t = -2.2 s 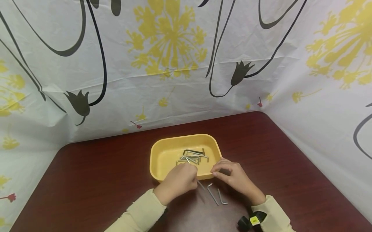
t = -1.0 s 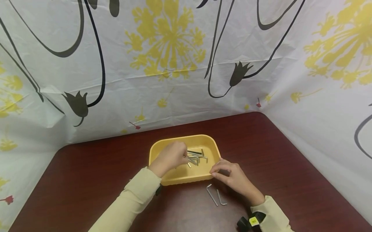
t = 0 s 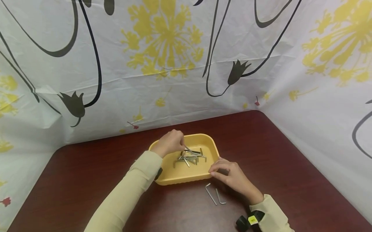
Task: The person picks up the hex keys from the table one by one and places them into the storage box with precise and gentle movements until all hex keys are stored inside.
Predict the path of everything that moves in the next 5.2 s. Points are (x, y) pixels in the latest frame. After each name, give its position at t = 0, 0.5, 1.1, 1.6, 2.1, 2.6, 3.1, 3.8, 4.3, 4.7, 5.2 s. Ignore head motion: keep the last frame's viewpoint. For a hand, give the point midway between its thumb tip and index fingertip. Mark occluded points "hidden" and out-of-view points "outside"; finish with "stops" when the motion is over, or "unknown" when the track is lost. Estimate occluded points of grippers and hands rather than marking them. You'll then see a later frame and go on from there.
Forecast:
left hand: (184, 148) (186, 149) (185, 153) (182, 153) (183, 152) (184, 153) (184, 147) (196, 162) (198, 171) (202, 179) (206, 190)

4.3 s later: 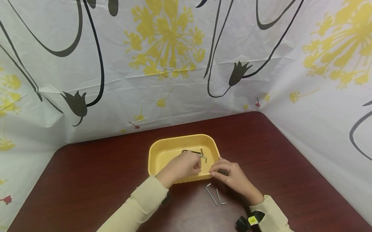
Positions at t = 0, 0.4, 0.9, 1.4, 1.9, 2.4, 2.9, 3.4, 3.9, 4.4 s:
long silver hex key: (210, 194) (210, 194) (210, 194) (210, 194) (213, 197) (214, 197) (214, 196) (214, 197) (211, 189) (202, 173)
left hand: (199, 171) (203, 179) (206, 189) (213, 195) (211, 193) (210, 195) (208, 197) (209, 199) (204, 192) (196, 176)

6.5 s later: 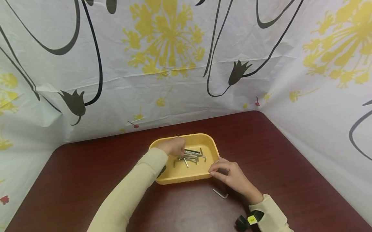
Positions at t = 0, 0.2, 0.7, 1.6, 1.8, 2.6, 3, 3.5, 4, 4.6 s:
left hand: (182, 150) (182, 151) (181, 152) (184, 148) (188, 149) (209, 178) (213, 188) (220, 197) (222, 192) (219, 194)

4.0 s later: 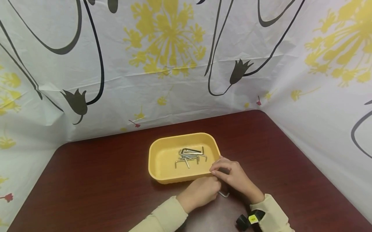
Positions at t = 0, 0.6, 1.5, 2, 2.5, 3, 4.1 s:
short silver hex key: (223, 195) (222, 195) (214, 192) (208, 185) (199, 173) (194, 160) (191, 152)
left hand: (219, 191) (217, 192) (208, 193) (202, 186) (193, 175) (187, 162) (186, 150)

